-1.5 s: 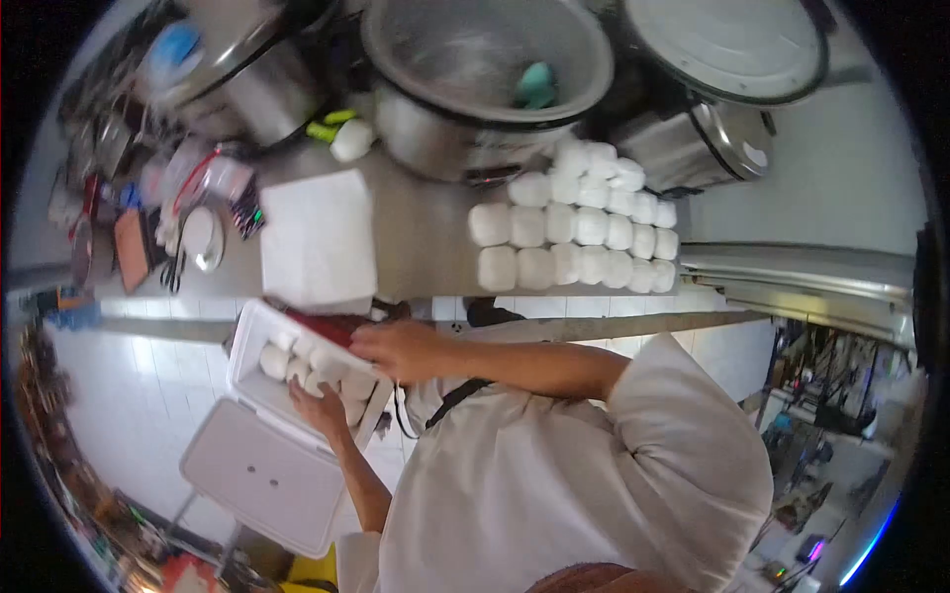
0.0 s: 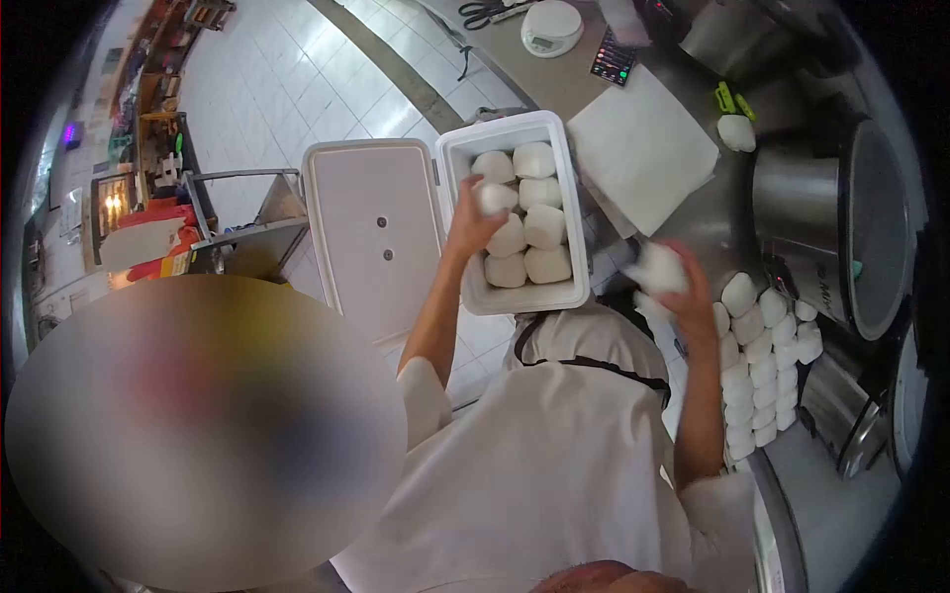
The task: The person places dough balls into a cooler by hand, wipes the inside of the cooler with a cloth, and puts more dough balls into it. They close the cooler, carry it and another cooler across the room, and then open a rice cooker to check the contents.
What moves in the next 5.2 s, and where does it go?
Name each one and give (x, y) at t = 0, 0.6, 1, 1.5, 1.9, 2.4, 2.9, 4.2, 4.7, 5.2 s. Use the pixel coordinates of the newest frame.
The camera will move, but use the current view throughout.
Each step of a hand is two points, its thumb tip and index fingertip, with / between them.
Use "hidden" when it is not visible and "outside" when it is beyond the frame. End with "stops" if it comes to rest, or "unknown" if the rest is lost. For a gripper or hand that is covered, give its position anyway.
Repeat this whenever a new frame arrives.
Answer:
white dough ball: (659, 270) (536, 190) (536, 191) (536, 191) hidden hidden hidden hidden hidden hidden
white dough ball: hidden hidden hidden hidden (826, 327) (831, 332) (826, 349) (494, 169) hidden hidden
white dough ball: hidden hidden hidden hidden hidden (792, 411) (816, 371) (540, 191) hidden hidden
white dough ball: hidden hidden hidden hidden (713, 323) (713, 323) (713, 323) (713, 323) (715, 321) (683, 336)
left hand: (502, 211)/(483, 177) (515, 208)/(501, 181) (518, 233)/(497, 217) (522, 251)/(508, 234) (558, 220)/(548, 193) (802, 354)/(823, 332) (811, 354)/(817, 328) (517, 191)/(486, 166) (718, 360)/(744, 342) (705, 343)/(702, 323)
right hand: (659, 298)/(665, 243) (517, 211)/(515, 181) (531, 236)/(530, 223) (534, 266)/(537, 252) (690, 300)/(695, 284) (782, 409)/(796, 412) (806, 367)/(822, 375) (540, 238)/(533, 216) (747, 432)/(757, 436) (731, 447)/(750, 446)

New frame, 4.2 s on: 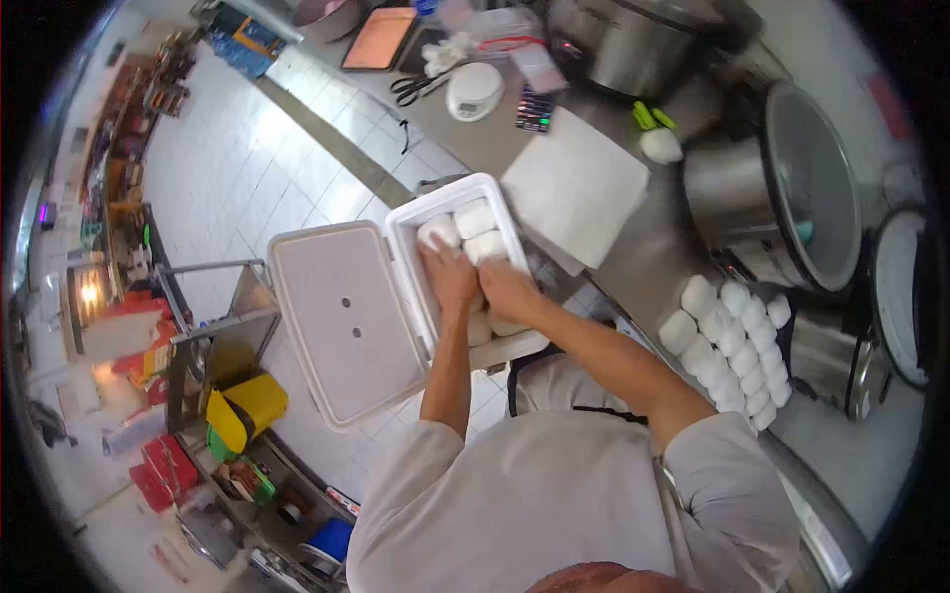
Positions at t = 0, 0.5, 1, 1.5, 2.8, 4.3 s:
white dough ball: (677, 332) (679, 328) (648, 351) (473, 328) hidden hidden
white dough ball: (764, 417) (748, 434) (742, 436) (504, 332) hidden hidden
white dough ball: (698, 296) (698, 296) (698, 296) (698, 296) (698, 294) (448, 285)
white dough ball: (695, 354) (695, 354) (695, 354) (695, 354) (695, 354) (495, 288)
left hand: (465, 254)/(433, 236) (691, 363)/(713, 338) (668, 350)/(662, 333) (477, 348)/(474, 318) (700, 327)/(727, 302) (475, 320)/(463, 288)
right hand: (493, 294)/(483, 274) (745, 420)/(756, 420) (734, 439)/(753, 432) (503, 348)/(508, 311) (695, 401)/(713, 392) (482, 322)/(477, 299)

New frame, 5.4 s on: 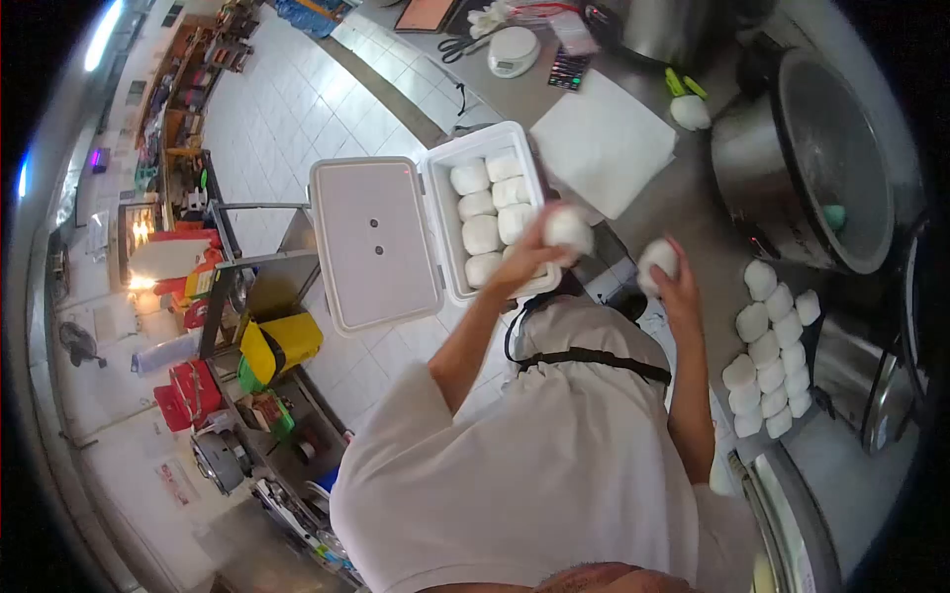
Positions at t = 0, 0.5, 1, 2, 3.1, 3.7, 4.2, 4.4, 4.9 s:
white dough ball: (567, 233) (462, 197) hidden hidden hidden hidden hidden hidden hidden
white dough ball: (658, 264) (494, 187) hidden hidden hidden hidden hidden hidden hidden
white dough ball: (739, 374) (739, 374) (739, 374) (678, 323) (464, 201) hidden hidden hidden hidden
white dough ball: (744, 399) (744, 399) (744, 399) (724, 363) (502, 191) hidden hidden hidden hidden
left hand: (568, 255)/(563, 203) (475, 204)/(461, 181) (498, 225)/(483, 201) (683, 339)/(691, 303) (485, 209)/(474, 185) (477, 182)/(457, 157) (488, 197)/(479, 172) (506, 230)/(493, 201) (761, 353)/(774, 329)
right hand: (651, 270)/(662, 241) (480, 204)/(482, 179) (512, 253)/(516, 238) (719, 364)/(737, 361) (495, 219)/(496, 192) (475, 188)/(480, 162) (489, 201)/(493, 178) (505, 243)/(500, 225) (745, 406)/(763, 421)

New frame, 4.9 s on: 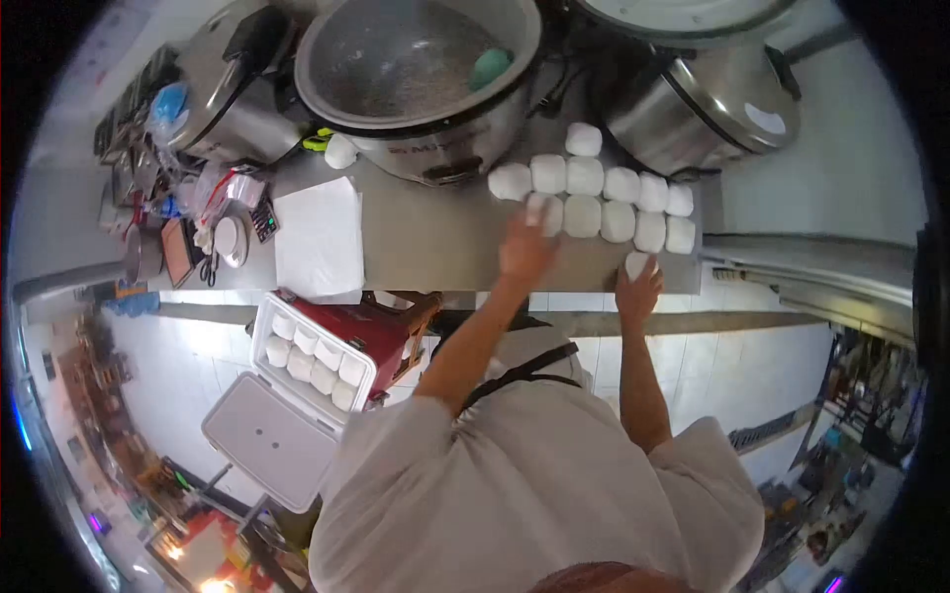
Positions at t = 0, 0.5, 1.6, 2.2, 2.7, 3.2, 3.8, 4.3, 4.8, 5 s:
white dough ball: (543, 215) (395, 309) (336, 394) (336, 394) hidden hidden hidden hidden hidden hidden
white dough ball: (640, 267) (462, 286) (346, 369) (346, 369) hidden hidden hidden hidden hidden hidden
white dough ball: (509, 181) (509, 181) (509, 181) (463, 245) (311, 381) hidden hidden hidden hidden hidden
white dough ball: (548, 173) (548, 173) (548, 173) (518, 225) (306, 370) hidden hidden hidden hidden hidden
white dough ball: (585, 176) (585, 176) (585, 176) (585, 176) (585, 176) (580, 174) (573, 172) (444, 253) (315, 348) (271, 364)
white dough ball: (583, 139) (583, 139) (583, 139) (583, 139) (583, 139) (583, 139) (583, 139) (579, 134) (381, 309) (279, 362)
left hand: (557, 233)/(544, 205) (402, 321)/(366, 303) (385, 306)/(365, 285) (480, 256)/(469, 232) (317, 389)/(298, 373) (320, 377)/(299, 374) (515, 233)/(506, 188) (594, 173)/(568, 145) (289, 352)/(305, 335) (283, 367)/(259, 356)
right hand: (623, 268)/(655, 257) (460, 305)/(456, 260) (502, 231)/(510, 199) (514, 238)/(510, 211) (321, 365)/(295, 371) (306, 387)/(307, 375) (546, 187)/(567, 168) (571, 133)/(586, 117) (384, 318)/(374, 289) (295, 363)/(269, 350)

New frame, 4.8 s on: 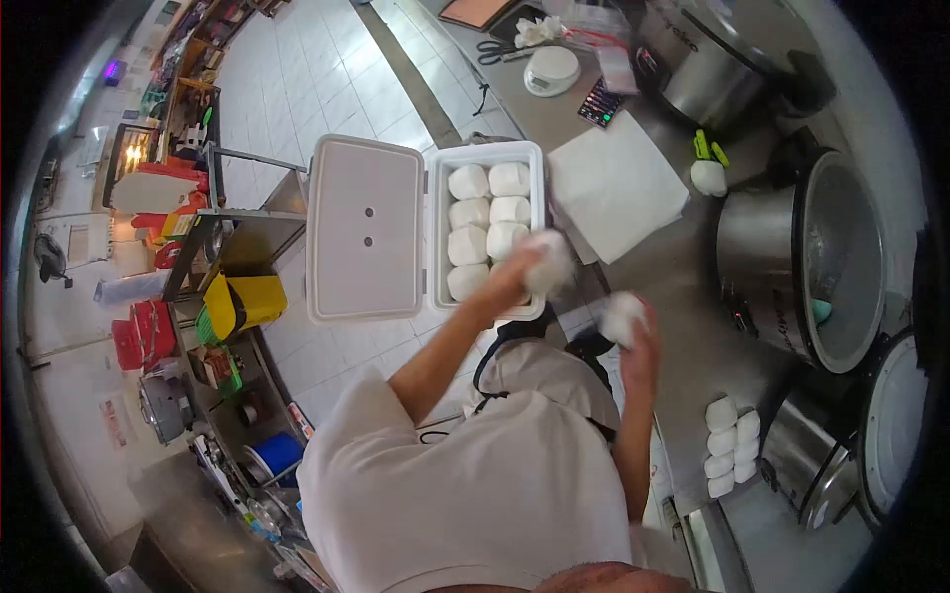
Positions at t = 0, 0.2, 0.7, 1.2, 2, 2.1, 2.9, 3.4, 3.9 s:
white dough ball: (546, 262) (472, 198) (462, 203) hidden hidden hidden hidden hidden hidden
white dough ball: (622, 319) (501, 222) (499, 202) hidden hidden hidden hidden hidden hidden
white dough ball: (721, 414) (721, 414) (721, 414) (722, 412) (562, 282) (483, 204) (462, 177) (462, 177) hidden
white dough ball: (721, 440) (721, 440) (721, 440) (721, 440) (660, 336) (593, 259) (505, 172) (505, 172) hidden
left hand: (539, 244)/(555, 244) (483, 219)/(475, 180) (477, 210)/(476, 190) (658, 346)/(672, 317) (571, 293)/(575, 271) (492, 213)/(476, 188) (287, 260)/(277, 249) (422, 312)/(439, 305) (308, 269)/(338, 256)
right hand: (618, 328)/(636, 301) (510, 242)/(508, 203) (475, 216)/(480, 201) (725, 402)/(744, 405) (654, 343)/(676, 326) (583, 276)/(603, 244) (545, 282)/(565, 259) (536, 289)/(557, 277) (533, 260)/(554, 266)

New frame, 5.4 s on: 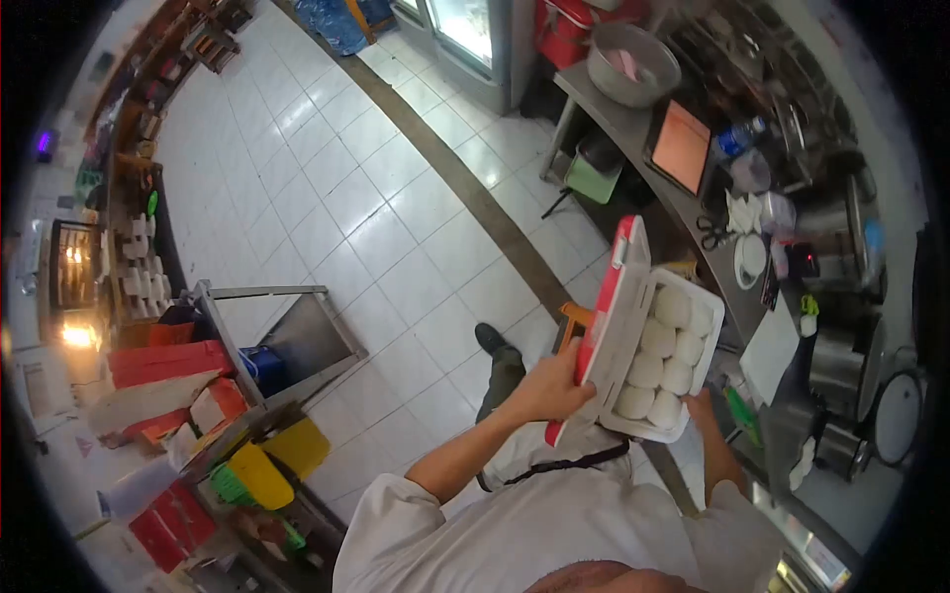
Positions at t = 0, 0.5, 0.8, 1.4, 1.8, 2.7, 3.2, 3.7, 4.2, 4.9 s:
red cooler with white interior and hinged lid: (663, 356) (618, 291) (574, 218) (475, 129) (436, 77) (447, 45) (449, 56) stops
left hand: (588, 387)/(578, 339) (526, 255)/(528, 219) (461, 166)/(470, 140) (354, 79)/(373, 67) (336, 39)/(352, 31) (466, 51)/(486, 15) (398, 29)/(394, 30) (344, 58)/(341, 66) outside (615, 41)/(607, 47)
right hand: (681, 394)/(684, 385) (637, 347)/(642, 339) (597, 285)/(603, 288) (507, 192)/(521, 197) (459, 120)/(474, 126) (460, 76)/(478, 79) (487, 93)/(497, 103) (540, 21)/(541, 25) outside/(613, 4) outside

